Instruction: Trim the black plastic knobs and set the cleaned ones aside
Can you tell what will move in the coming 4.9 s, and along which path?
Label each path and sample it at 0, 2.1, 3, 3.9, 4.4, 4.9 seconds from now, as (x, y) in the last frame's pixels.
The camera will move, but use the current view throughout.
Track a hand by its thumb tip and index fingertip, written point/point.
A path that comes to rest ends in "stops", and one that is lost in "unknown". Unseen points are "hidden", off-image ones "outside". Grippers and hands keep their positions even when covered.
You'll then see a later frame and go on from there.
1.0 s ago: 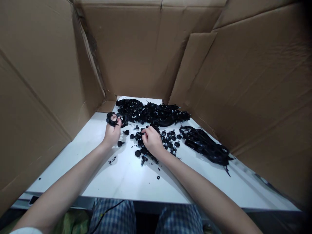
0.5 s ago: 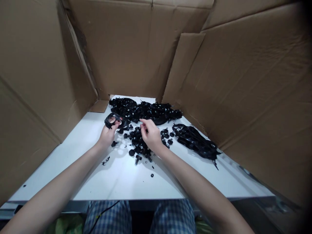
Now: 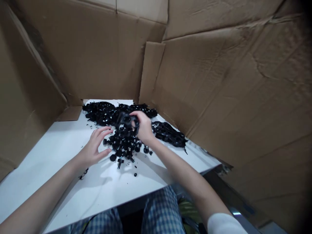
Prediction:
heap of black molded plastic sheets: (118, 113) (121, 114) (110, 110) (112, 112) (114, 114) (114, 114)
left hand: (111, 147)/(113, 132) (108, 140)/(112, 138) (109, 139)/(114, 138) (91, 130)/(94, 128) (126, 152)/(130, 144) (118, 151)/(121, 143)
right hand: (134, 119)/(129, 115) (134, 109)/(142, 107) (109, 113)/(118, 106) unknown

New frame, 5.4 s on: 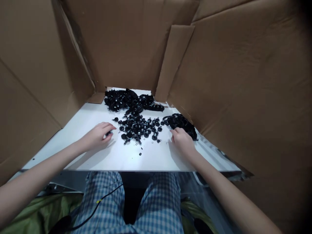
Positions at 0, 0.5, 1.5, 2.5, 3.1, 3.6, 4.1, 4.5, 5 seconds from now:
thin white trimming tool: (171, 129) (144, 116) (145, 123) (145, 120) (143, 122) (142, 126) (144, 120) (145, 123) (145, 122)
black plastic knob with stem: hidden (122, 135) (133, 125) stops
left hand: (113, 134)/(116, 130) (124, 137)/(125, 136) (132, 124)/(132, 124) (132, 125)/(133, 126) (130, 123)/(133, 127) (130, 123)/(133, 128) (133, 129)/(134, 125) (132, 128)/(131, 124) (132, 128)/(131, 124)
right hand: (173, 135)/(169, 134) (140, 115)/(137, 115) (136, 122)/(135, 124) (139, 120)/(137, 119) (137, 123)/(138, 123) (137, 126)/(134, 126) (139, 121)/(139, 121) (139, 124)/(138, 122) (139, 124)/(139, 123)

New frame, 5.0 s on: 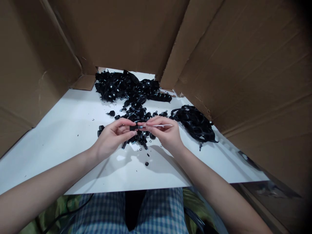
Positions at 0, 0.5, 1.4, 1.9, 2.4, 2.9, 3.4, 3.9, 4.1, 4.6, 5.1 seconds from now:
thin white trimming tool: (157, 126) (155, 133) (154, 125) (156, 125) (158, 121) (156, 123) (154, 127) (154, 127) (154, 126) (155, 125) (181, 110)
black plastic knob with stem: (133, 128) (132, 128) (135, 130) (138, 136) (129, 124) (134, 130) (133, 131) (133, 130) (134, 130) (138, 133) (129, 122)
left hand: (135, 133)/(134, 125) (133, 129)/(133, 126) (138, 134)/(136, 127) (137, 140)/(139, 132) (131, 123)/(130, 121) (133, 125)/(134, 128) (132, 124)/(128, 132) (133, 126)/(130, 131) (135, 128)/(132, 129) (136, 137)/(136, 132) (131, 124)/(128, 121)
right hand: (147, 128)/(148, 126) (145, 133)/(144, 132) (150, 121)/(143, 119) (142, 129)/(145, 127) (149, 118)/(147, 113) (147, 125)/(145, 123) (145, 127)/(141, 126) (146, 126)/(141, 125) (149, 124)/(142, 121) (143, 127)/(146, 127) (167, 105)/(170, 108)

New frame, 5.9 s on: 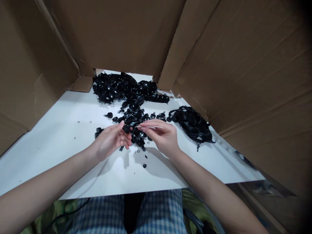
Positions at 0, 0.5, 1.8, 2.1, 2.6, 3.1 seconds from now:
thin white trimming tool: (150, 127) (153, 124) (149, 134) (155, 129) (154, 123) (155, 122)
black plastic knob with stem: (127, 129) (129, 129) (130, 130) (132, 131) (133, 135) (122, 122)
left hand: (127, 121)/(131, 131) (133, 133)/(129, 124) (132, 133)/(129, 129) (134, 135)/(131, 129) (133, 138)/(133, 132) (124, 123)/(122, 120)
right hand: (143, 127)/(140, 126) (145, 126)/(144, 124) (143, 131)/(136, 132) (146, 123)/(140, 120) (143, 124)/(145, 123) (147, 120)/(145, 113)

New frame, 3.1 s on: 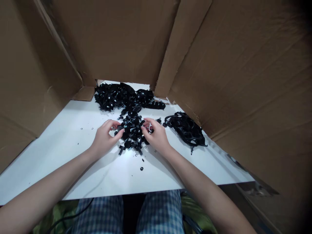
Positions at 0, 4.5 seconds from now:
left hand: (123, 129)/(121, 126) (78, 191)/(86, 183)
right hand: (143, 126)/(142, 119) (175, 156)/(170, 155)

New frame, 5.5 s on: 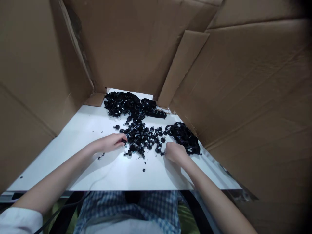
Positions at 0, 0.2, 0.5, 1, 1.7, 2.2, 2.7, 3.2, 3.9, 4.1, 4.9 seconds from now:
thin white trimming tool: hidden hidden (172, 139) (149, 136) (154, 133) (150, 136) (148, 135) (149, 137) (147, 142) (148, 142) (149, 137)
black plastic knob with stem: (124, 140) (127, 136) (134, 131) (134, 135) (137, 137) stops
left hand: (125, 143)/(127, 143) (128, 140)/(128, 137) (135, 134)/(135, 130) (130, 130)/(137, 135) (138, 139)/(139, 134) (139, 138)/(138, 141) (137, 135)/(137, 140) (136, 134)/(136, 141) (134, 134)/(132, 142) (134, 134)/(133, 142) (135, 134)/(138, 140)
right hand: (171, 153)/(168, 151) (170, 154)/(168, 152) (172, 143)/(171, 140) (141, 135)/(139, 133) (149, 131)/(148, 127) (143, 137)/(143, 136) (143, 137)/(143, 135) (142, 139)/(142, 137) (140, 142)/(139, 144) (140, 142)/(139, 144) (143, 137)/(143, 136)

